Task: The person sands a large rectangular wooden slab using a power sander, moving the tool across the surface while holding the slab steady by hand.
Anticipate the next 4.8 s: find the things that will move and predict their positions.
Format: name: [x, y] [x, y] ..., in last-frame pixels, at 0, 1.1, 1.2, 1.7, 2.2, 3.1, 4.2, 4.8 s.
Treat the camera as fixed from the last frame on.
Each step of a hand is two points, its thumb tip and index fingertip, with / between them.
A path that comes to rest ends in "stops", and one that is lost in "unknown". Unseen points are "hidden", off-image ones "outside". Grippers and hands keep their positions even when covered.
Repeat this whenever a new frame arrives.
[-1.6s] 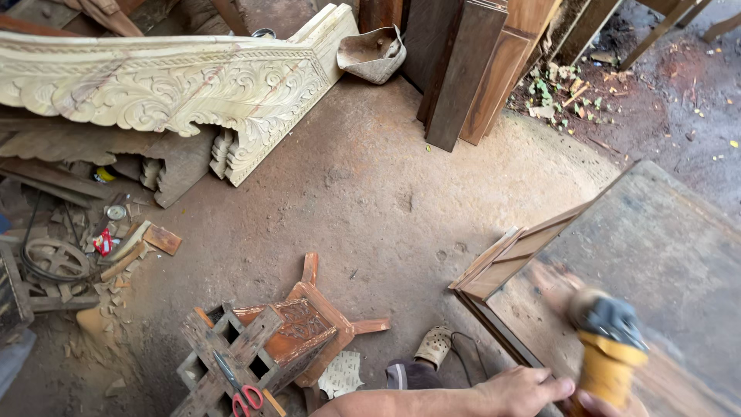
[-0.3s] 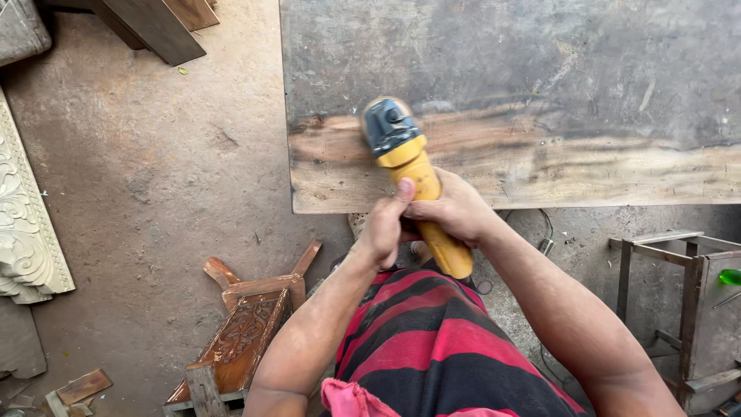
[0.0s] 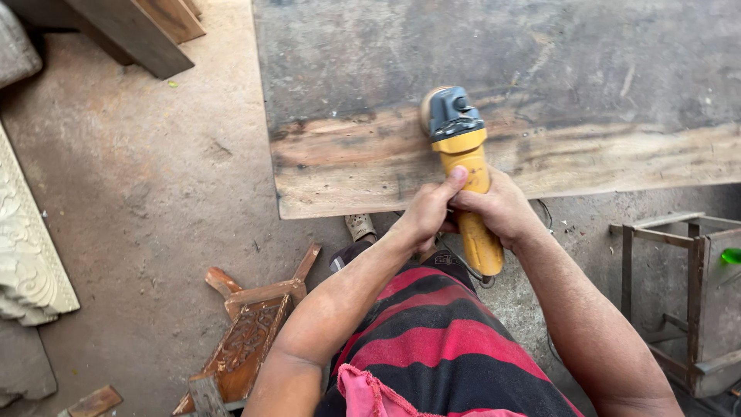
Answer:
yellow and grey power sander: [465, 171] [550, 173] [542, 180] [409, 192] [277, 199] [403, 184] [376, 189] [489, 175]
left hand: [459, 168]/[479, 190] [546, 177]/[546, 206] [544, 173]/[540, 202] [397, 187]/[422, 209] [264, 203]/[304, 210] [395, 179]/[402, 217] [366, 189]/[399, 209] [486, 168]/[486, 206]
right hand: [455, 196]/[452, 181] [540, 199]/[533, 187] [535, 194]/[526, 184] [402, 210]/[397, 192] [264, 234]/[275, 208] [392, 208]/[388, 197] [367, 217]/[369, 197] [479, 194]/[476, 184]

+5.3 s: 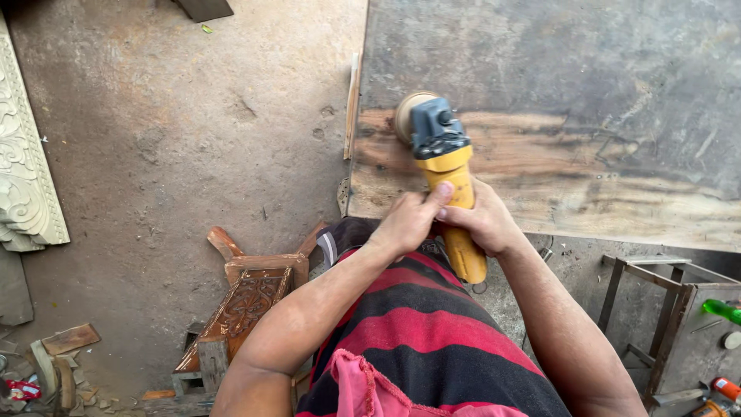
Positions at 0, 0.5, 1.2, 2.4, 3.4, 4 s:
yellow and grey power sander: [448, 182] [414, 171] [531, 184] [589, 175] [468, 141] [562, 147]
left hand: [444, 186]/[443, 213] [404, 166]/[424, 194] [534, 177]/[528, 206] [375, 206]/[392, 180] [367, 202]/[391, 179] [388, 200]/[404, 168]
right hand: [441, 210]/[435, 186] [401, 196]/[404, 178] [520, 205]/[516, 192] [583, 176]/[573, 175] [450, 160]/[456, 155] [544, 160]/[544, 154]

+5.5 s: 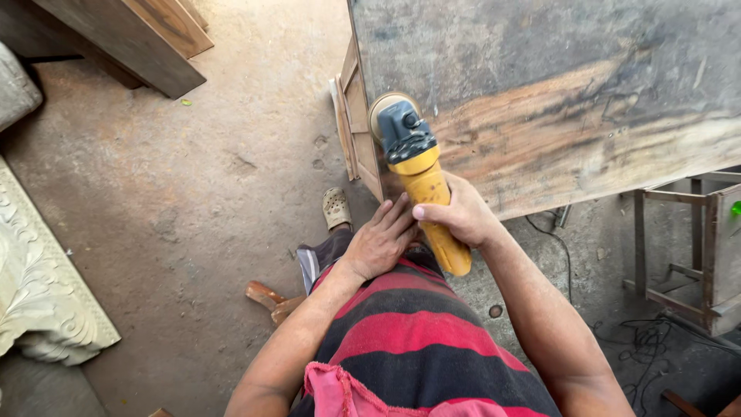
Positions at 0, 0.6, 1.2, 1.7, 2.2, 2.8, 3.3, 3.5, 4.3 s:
yellow and grey power sander: [423, 181] [486, 147] [589, 116] [556, 117] [417, 161] [528, 122] [615, 90] [643, 81] [460, 169]
left hand: [412, 243]/[420, 219] [395, 241]/[408, 214] [406, 240]/[417, 212] [399, 232]/[417, 206] [400, 240]/[416, 214] [404, 235]/[425, 213] [413, 237]/[430, 212] [410, 235]/[434, 211] [405, 252]/[404, 219]
right hand: [416, 210]/[413, 189] [472, 168]/[473, 161] [572, 130]/[570, 125] [551, 132]/[534, 131] [409, 185]/[408, 172] [515, 136]/[510, 135] [604, 99]/[595, 101] [641, 87]/[611, 93] [452, 185]/[446, 183]

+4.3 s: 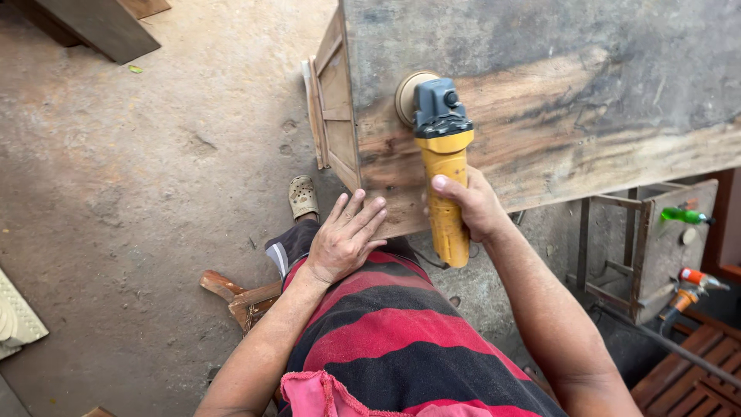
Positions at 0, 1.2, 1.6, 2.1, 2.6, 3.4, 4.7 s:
yellow and grey power sander: [445, 164] [431, 172] [433, 152] [519, 133] [607, 105] [424, 154] [530, 127]
left hand: [381, 244]/[383, 211] [385, 241]/[384, 209] [383, 242]/[383, 211] [385, 246]/[384, 215] [388, 237]/[391, 209] [387, 248]/[393, 215] [394, 236]/[400, 207]
right hand: [436, 180]/[429, 177] [426, 192]/[419, 184] [423, 169]/[421, 164] [513, 143]/[502, 145] [604, 110]/[588, 112] [411, 176]/[408, 169] [526, 141]/[510, 137]

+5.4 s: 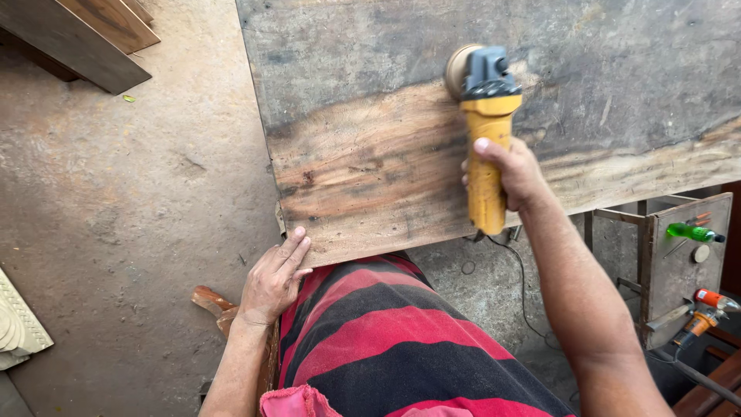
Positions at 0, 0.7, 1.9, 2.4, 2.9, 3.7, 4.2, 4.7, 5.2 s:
yellow and grey power sander: [489, 133] [399, 174] [406, 128] [376, 189] [224, 233] [264, 205] [358, 186] [462, 152] [313, 147]
left hand: [308, 270]/[307, 239] [311, 235]/[298, 208] [204, 20]/outside [210, 24]/[217, 16] [200, 60]/[199, 32] [219, 84]/outside [210, 80]/outside [209, 75]/outside [200, 48]/outside
right hand: [474, 148]/[474, 145] [387, 196]/[389, 181] [389, 134]/[398, 141] [366, 196]/[367, 192] [202, 253]/[220, 247] [246, 217]/[256, 217] [344, 191]/[349, 195] [453, 152]/[453, 157] [301, 157]/[306, 157]

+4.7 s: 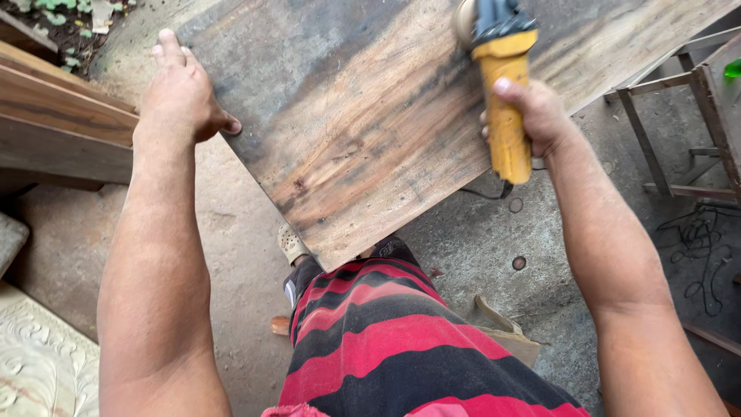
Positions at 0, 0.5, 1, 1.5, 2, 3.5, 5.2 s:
yellow and grey power sander: [505, 79] [365, 150] [423, 99] [499, 28] [419, 169] [558, 63] [681, 51]
left hand: [244, 135]/[180, 45] [226, 117]/[181, 55] [238, 126]/[176, 51] [240, 125]/[178, 50] [239, 125]/[198, 77] [228, 146]/[144, 42] [216, 160]/[136, 64]
right hand: [498, 83]/[495, 89] [362, 163]/[362, 162] [416, 108]/[416, 114] [490, 35]/[491, 46] [416, 181]/[412, 184] [547, 70]/[540, 79] [667, 60]/[647, 69]

